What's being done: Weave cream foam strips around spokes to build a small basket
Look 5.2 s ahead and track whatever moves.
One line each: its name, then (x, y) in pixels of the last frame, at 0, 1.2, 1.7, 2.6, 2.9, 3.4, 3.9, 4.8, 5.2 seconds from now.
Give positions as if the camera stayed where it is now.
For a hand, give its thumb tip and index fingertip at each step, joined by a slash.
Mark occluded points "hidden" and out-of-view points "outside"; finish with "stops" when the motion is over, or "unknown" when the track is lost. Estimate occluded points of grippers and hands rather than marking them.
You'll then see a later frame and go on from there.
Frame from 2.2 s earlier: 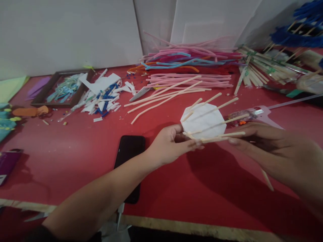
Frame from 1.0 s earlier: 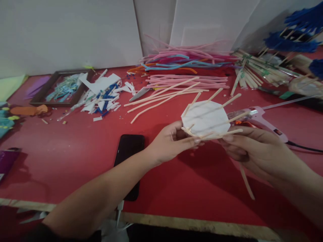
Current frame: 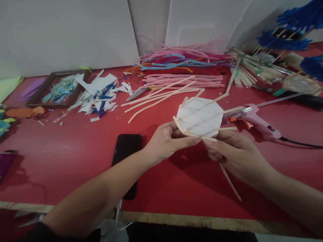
white octagonal basket base with cream spokes: (200, 118) (188, 110) (188, 109) (196, 120) (198, 122) (198, 119) (194, 118) (199, 120) (194, 119)
long cream foam weaving strip: (225, 172) (232, 142) (203, 144) (225, 175) (229, 176) (230, 175) (232, 172) (234, 172) (236, 169)
left hand: (209, 146)/(202, 129) (188, 132)/(184, 124) (194, 133)/(189, 123) (200, 142)/(198, 133) (201, 143)/(196, 141) (208, 145)/(201, 133) (207, 144)/(199, 129) (204, 147)/(200, 135) (205, 146)/(195, 134)
right hand: (203, 140)/(200, 142) (220, 137)/(212, 139) (200, 149)/(200, 158) (200, 147)/(200, 149) (196, 152)/(202, 153) (200, 146)/(206, 148) (202, 138)/(203, 141) (199, 143)/(206, 146) (204, 139)/(205, 136)

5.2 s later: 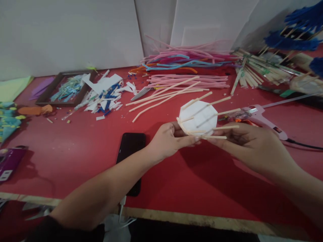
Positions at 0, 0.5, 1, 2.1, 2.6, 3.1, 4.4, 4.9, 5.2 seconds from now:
white octagonal basket base with cream spokes: (198, 118) (209, 114) (210, 112) (199, 120) (202, 123) (201, 125) (201, 121) (198, 118) (199, 118)
left hand: (209, 145)/(199, 134) (201, 136)/(186, 123) (198, 131)/(188, 131) (198, 135)/(196, 130) (201, 136)/(199, 134) (201, 137)/(197, 135) (208, 137)/(201, 134) (208, 137)/(200, 129) (208, 139)/(199, 127)
right hand: (208, 138)/(210, 136) (218, 132)/(221, 140) (215, 131)/(221, 139) (215, 133)/(214, 132) (216, 137)/(209, 140) (215, 139)/(208, 140) (216, 137)/(210, 137) (218, 135)/(212, 136) (215, 137)/(211, 126)

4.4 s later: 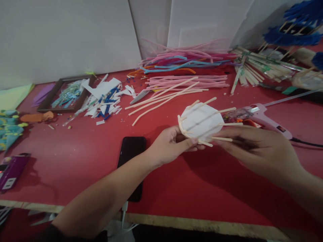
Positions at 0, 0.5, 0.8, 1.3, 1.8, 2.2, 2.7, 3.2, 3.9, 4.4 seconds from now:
white octagonal basket base with cream spokes: (201, 123) (199, 120) (200, 120) (206, 123) (212, 120) (217, 116) (218, 116) (220, 115) (208, 122) (206, 122)
left hand: (210, 140)/(202, 136) (210, 140)/(201, 131) (209, 142)/(200, 129) (209, 148)/(205, 136) (208, 149)/(198, 129) (204, 139)/(191, 131) (192, 130)/(187, 128) (179, 117)/(184, 114) (216, 149)/(207, 133) (214, 146)/(207, 140)
right hand: (218, 140)/(212, 139) (219, 137)/(214, 138) (217, 139)/(212, 128) (218, 139)/(216, 141) (223, 135)/(222, 139) (224, 132)/(224, 135) (225, 132)/(224, 134) (229, 133)/(228, 133) (219, 138)/(217, 139) (218, 138)/(216, 135)

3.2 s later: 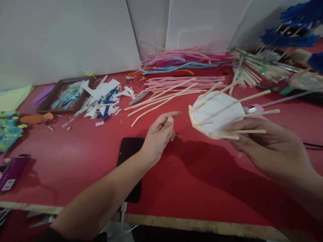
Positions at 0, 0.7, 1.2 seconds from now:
white octagonal basket base with cream spokes: (218, 116) (206, 122) (204, 123)
left hand: (177, 118)/(182, 115) (213, 149)/(205, 134) (211, 146)/(204, 140)
right hand: (226, 134)/(226, 134) (216, 139)/(214, 140) (215, 139)/(213, 135)

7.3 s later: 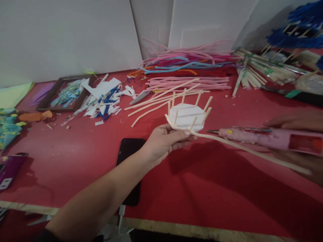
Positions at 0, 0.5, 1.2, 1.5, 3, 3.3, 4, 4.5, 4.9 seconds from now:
white octagonal basket base with cream spokes: (187, 117) (191, 118) (193, 117) (193, 118) (190, 116) (182, 114) (188, 116) (188, 119) (195, 122)
long cream foam weaving strip: (250, 151) (254, 162) (247, 162) (248, 165) (250, 159) (243, 140) (240, 148) (218, 143) (214, 144)
pink hot glue gun: hidden (274, 151) (265, 151) (263, 151) (273, 137) (284, 103) (262, 116) stops
left hand: (195, 132)/(191, 131) (201, 135)/(195, 132) (204, 139)/(195, 131) (203, 139)/(194, 130) (200, 134)/(192, 130) (193, 127)/(188, 127) (198, 131)/(191, 128) (200, 137)/(193, 130) (204, 140)/(196, 135)

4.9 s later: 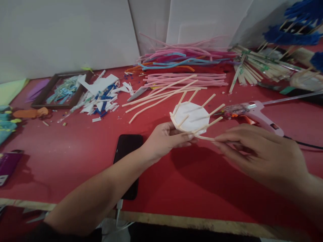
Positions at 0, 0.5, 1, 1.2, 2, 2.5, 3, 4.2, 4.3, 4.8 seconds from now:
white octagonal basket base with cream spokes: (191, 118) (198, 126) (200, 126) (200, 126) (200, 125) (208, 117) (203, 110) (203, 114) stops
long cream foam weaving strip: (209, 139) (215, 140) (214, 141) (213, 142) (248, 167) (231, 165) (217, 159) (216, 163) stops
left hand: (200, 135)/(193, 131) (205, 146)/(201, 137) (207, 146)/(202, 138) (206, 146)/(202, 138) (207, 146)/(202, 138) (212, 146)/(202, 130) (208, 139)/(197, 137) (209, 147)/(201, 128) (209, 148)/(201, 129) (209, 144)/(198, 130)
right hand: (219, 141)/(214, 143) (219, 137)/(218, 139) (218, 138)/(217, 140) (217, 141)/(218, 136) (212, 142)/(218, 148) (215, 137)/(221, 144) (205, 128)/(215, 138) (204, 133)/(212, 143) stops

